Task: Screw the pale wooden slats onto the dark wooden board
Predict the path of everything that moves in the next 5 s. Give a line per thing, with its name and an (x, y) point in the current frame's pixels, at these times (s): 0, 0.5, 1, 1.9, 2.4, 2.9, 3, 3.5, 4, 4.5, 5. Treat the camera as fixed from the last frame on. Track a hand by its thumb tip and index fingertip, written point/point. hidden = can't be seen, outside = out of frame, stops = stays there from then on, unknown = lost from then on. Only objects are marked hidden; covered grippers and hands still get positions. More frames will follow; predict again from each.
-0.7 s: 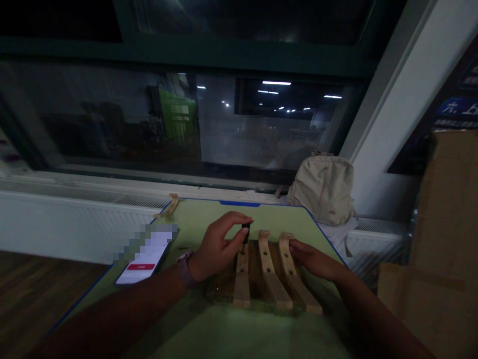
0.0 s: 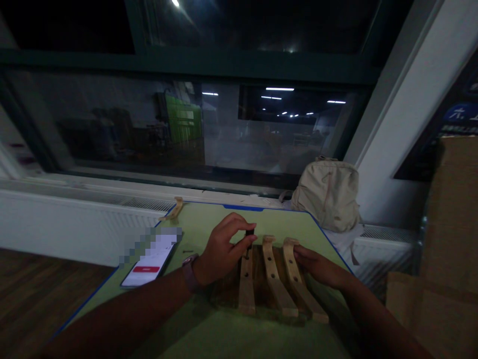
left hand: (255, 236)/(257, 228) (250, 234)/(256, 226) (253, 236)/(257, 227) (250, 230)/(254, 225) (257, 237)/(256, 231) (256, 237)/(259, 231) (255, 236)/(259, 231) (255, 235)/(260, 231) (253, 235)/(259, 231) (251, 232)/(254, 229) (248, 228)/(253, 229)

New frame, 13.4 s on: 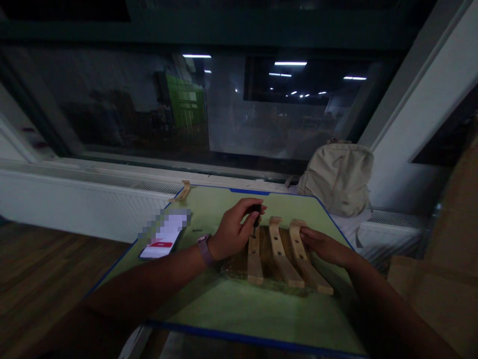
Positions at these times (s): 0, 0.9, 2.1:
left hand: (256, 214)/(263, 204) (265, 222)/(265, 213) (256, 209)/(255, 209)

